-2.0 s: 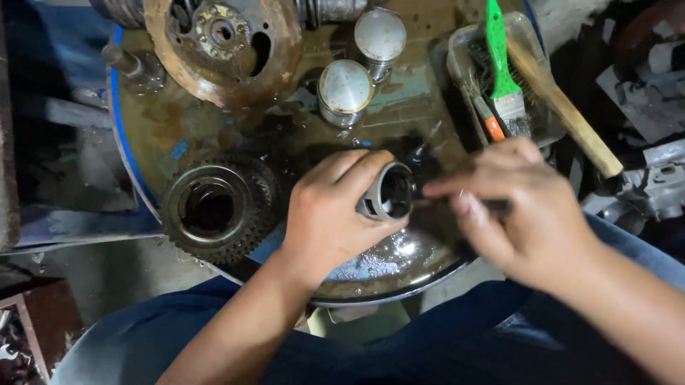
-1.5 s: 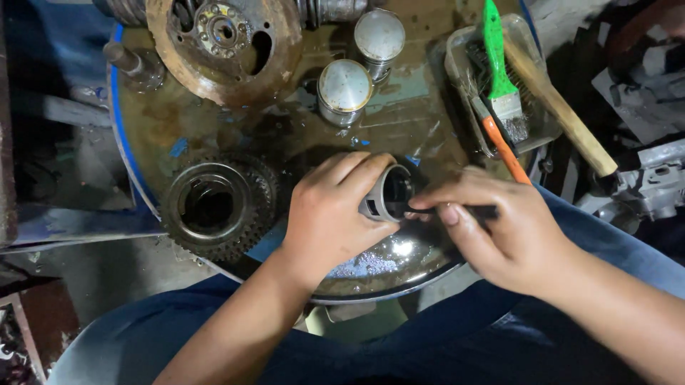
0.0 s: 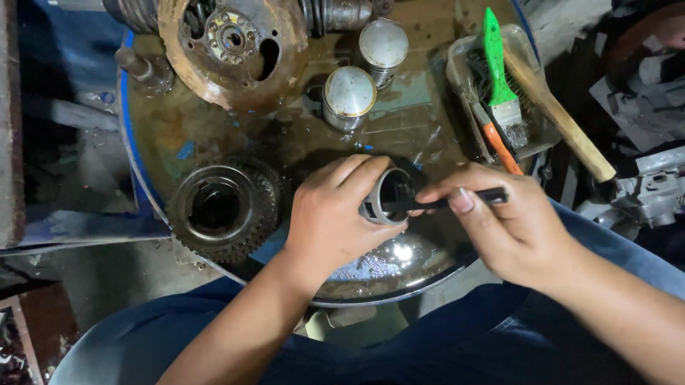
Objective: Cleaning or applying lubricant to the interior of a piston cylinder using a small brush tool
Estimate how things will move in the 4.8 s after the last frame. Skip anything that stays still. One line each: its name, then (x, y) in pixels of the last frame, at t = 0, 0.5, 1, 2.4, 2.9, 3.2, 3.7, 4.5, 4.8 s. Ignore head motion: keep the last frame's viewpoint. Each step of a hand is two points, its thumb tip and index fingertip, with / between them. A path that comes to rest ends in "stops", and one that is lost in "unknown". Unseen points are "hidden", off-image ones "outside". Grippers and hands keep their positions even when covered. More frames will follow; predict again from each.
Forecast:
small black brush: (443, 202) (447, 186) (450, 216) (456, 183) (459, 174) (458, 179) (449, 190) (454, 190) (449, 199)
right hand: (459, 192)/(430, 194) (462, 175)/(433, 178) (459, 204)/(428, 204) (466, 176)/(440, 180) (468, 165)/(443, 168) (466, 169)/(441, 174) (463, 177)/(442, 179) (467, 181)/(445, 184) (464, 188)/(441, 189)

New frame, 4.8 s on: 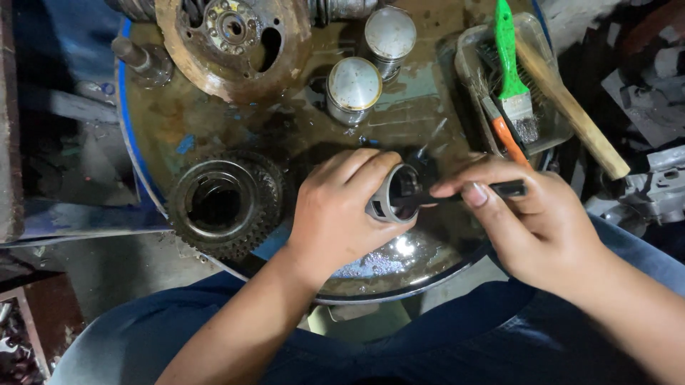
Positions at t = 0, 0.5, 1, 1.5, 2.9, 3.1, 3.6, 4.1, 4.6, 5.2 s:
small black brush: (456, 197) (459, 181) (458, 184) (455, 196) (457, 197) (459, 185) (457, 201) (455, 200) (457, 183) (457, 180)

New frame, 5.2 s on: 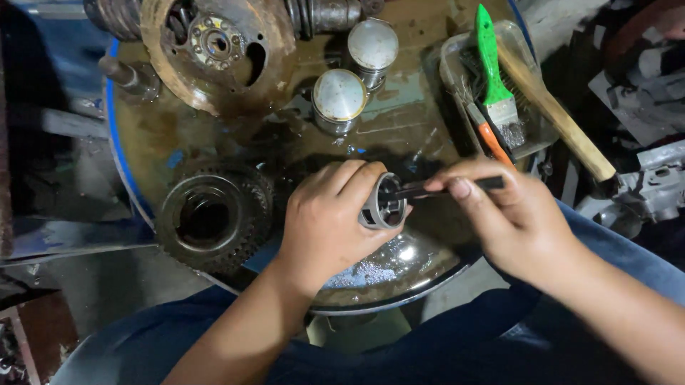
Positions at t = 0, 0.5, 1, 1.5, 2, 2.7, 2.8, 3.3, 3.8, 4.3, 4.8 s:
hollow silver metal piston: (384, 202) (384, 205) (384, 205) (387, 216) (389, 216) (389, 213) (390, 213) (387, 211) (389, 215) stops
small black brush: (443, 189) (449, 205) (452, 195) (456, 234) (464, 242) (460, 211) (465, 193) (453, 222) (460, 223) (486, 228) (460, 224)
left hand: (399, 208)/(381, 171) (402, 213)/(383, 175) (404, 205)/(386, 176) (408, 214)/(391, 183) (415, 219)/(390, 182) (420, 219)/(394, 184) (424, 219)/(394, 185) (409, 218)/(387, 181) (412, 224)/(390, 184) (421, 223)/(394, 186) (424, 227)/(396, 188)
right hand: (459, 191)/(440, 191) (463, 202)/(440, 202) (464, 198)/(442, 194) (471, 231)/(437, 228) (468, 241)/(440, 234) (479, 201)/(452, 202) (478, 189)/(454, 189) (471, 215)/(447, 216) (469, 217)/(439, 222) (499, 224)/(465, 223) (478, 213)/(447, 215)

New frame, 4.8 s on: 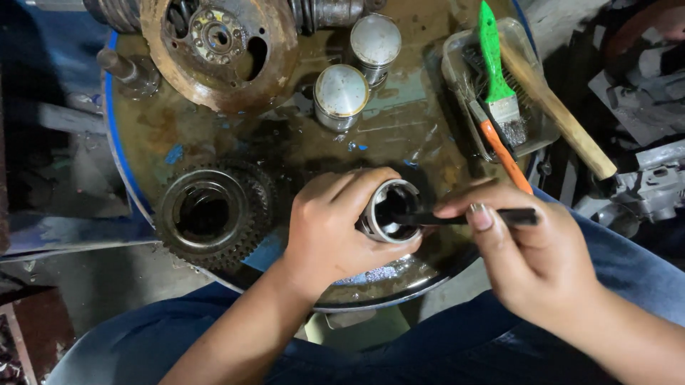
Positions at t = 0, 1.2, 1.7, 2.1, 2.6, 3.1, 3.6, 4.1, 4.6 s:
small black brush: (462, 219) (463, 195) (453, 213) (463, 212) (462, 233) (473, 211) (467, 240) (477, 212) (476, 221)
left hand: (426, 222)/(398, 183) (422, 217)/(395, 180) (412, 216)/(390, 178) (417, 218)/(389, 178) (416, 225)/(392, 179) (424, 222)/(395, 181) (421, 230)/(394, 183) (428, 225)/(397, 183) (427, 224)/(398, 181)
right hand: (480, 209)/(449, 210) (477, 184)/(460, 189) (466, 199)/(447, 203) (470, 206)/(447, 207) (467, 227)/(439, 224) (483, 215)/(455, 216) (477, 236)/(455, 237) (491, 211)/(462, 212) (497, 212)/(474, 213)

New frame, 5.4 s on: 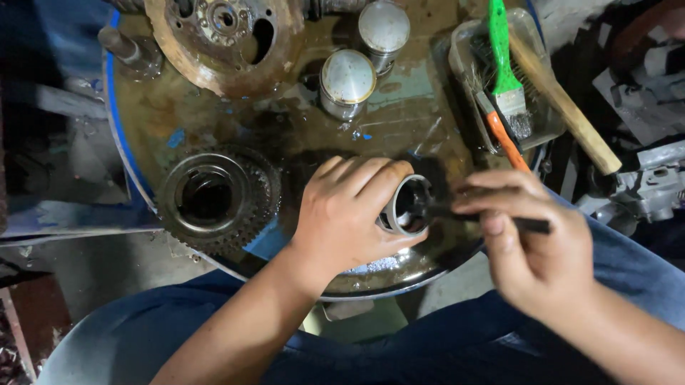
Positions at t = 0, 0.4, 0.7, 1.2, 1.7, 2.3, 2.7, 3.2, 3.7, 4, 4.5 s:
small black brush: (479, 218) (471, 234) (475, 232) (493, 223) (481, 231) (495, 209) (479, 214) (501, 220) (481, 227) (485, 212) (479, 202)
right hand: (491, 218)/(460, 213) (484, 230)/(451, 225) (484, 228)/(452, 222) (503, 223)/(470, 219) (489, 227)/(456, 223) (503, 205)/(477, 207) (493, 205)/(471, 207) (523, 208)/(498, 209) (491, 226)/(458, 220) (505, 200)/(474, 205) (498, 195)/(479, 196)

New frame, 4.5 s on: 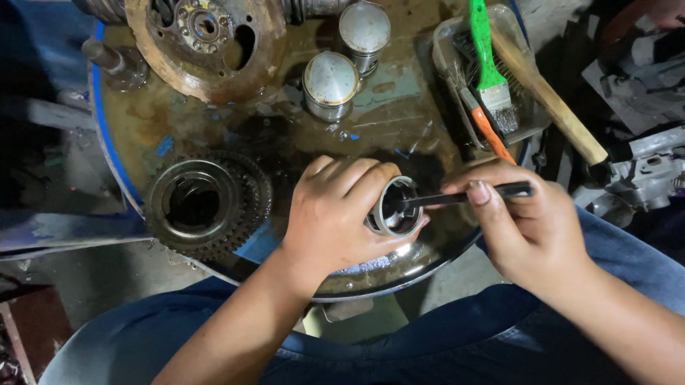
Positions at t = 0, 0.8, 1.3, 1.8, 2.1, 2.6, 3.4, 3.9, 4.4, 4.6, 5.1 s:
small black brush: (463, 197) (474, 195) (462, 208) (469, 193) (461, 200) (480, 198) (456, 202) (470, 186) (457, 203) (466, 195) (461, 199)
right hand: (480, 189)/(463, 190) (483, 190)/(460, 191) (479, 200)/(456, 201) (483, 188)/(469, 186) (479, 192)/(462, 189) (487, 192)/(464, 194) (470, 192)/(449, 193) (482, 186)/(469, 182) (475, 193)/(453, 193) (476, 194)/(459, 193) (473, 191)/(450, 189)

